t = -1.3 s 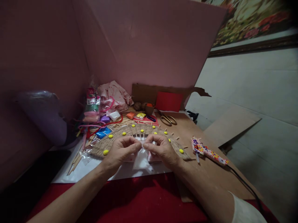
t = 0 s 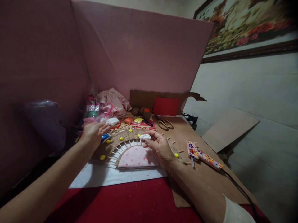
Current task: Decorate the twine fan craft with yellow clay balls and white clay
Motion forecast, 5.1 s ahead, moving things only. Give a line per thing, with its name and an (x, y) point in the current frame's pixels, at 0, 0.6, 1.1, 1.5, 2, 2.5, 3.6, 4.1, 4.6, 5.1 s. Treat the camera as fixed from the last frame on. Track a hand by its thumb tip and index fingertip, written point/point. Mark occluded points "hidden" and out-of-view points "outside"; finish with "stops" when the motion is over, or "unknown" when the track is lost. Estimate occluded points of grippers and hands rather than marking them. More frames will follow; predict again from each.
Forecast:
piece of white clay: (145, 137) (138, 137) (131, 137) (130, 136) (133, 140) (133, 144) hidden hidden (133, 145) hidden
twine fan craft with yellow balls: (135, 145) (135, 145) (135, 145) (135, 145) (135, 145) (135, 145) (135, 145) (132, 144) (129, 143) (128, 145)
left hand: (108, 122)/(107, 120) (132, 133)/(132, 132) (137, 140)/(138, 130) (132, 134)/(137, 130) (134, 137)/(136, 132) (135, 137)/(139, 138) (141, 150)/(142, 147) (145, 160)/(137, 152) (142, 156)/(136, 152) (143, 155)/(135, 156)
right hand: (145, 139)/(146, 133) (146, 140)/(143, 135) (144, 149)/(144, 137) (143, 152)/(134, 141) (140, 151)/(134, 141) (141, 147)/(140, 151) (163, 130)/(161, 128) (158, 133)/(157, 134) (155, 134)/(154, 134) (153, 133)/(153, 131)

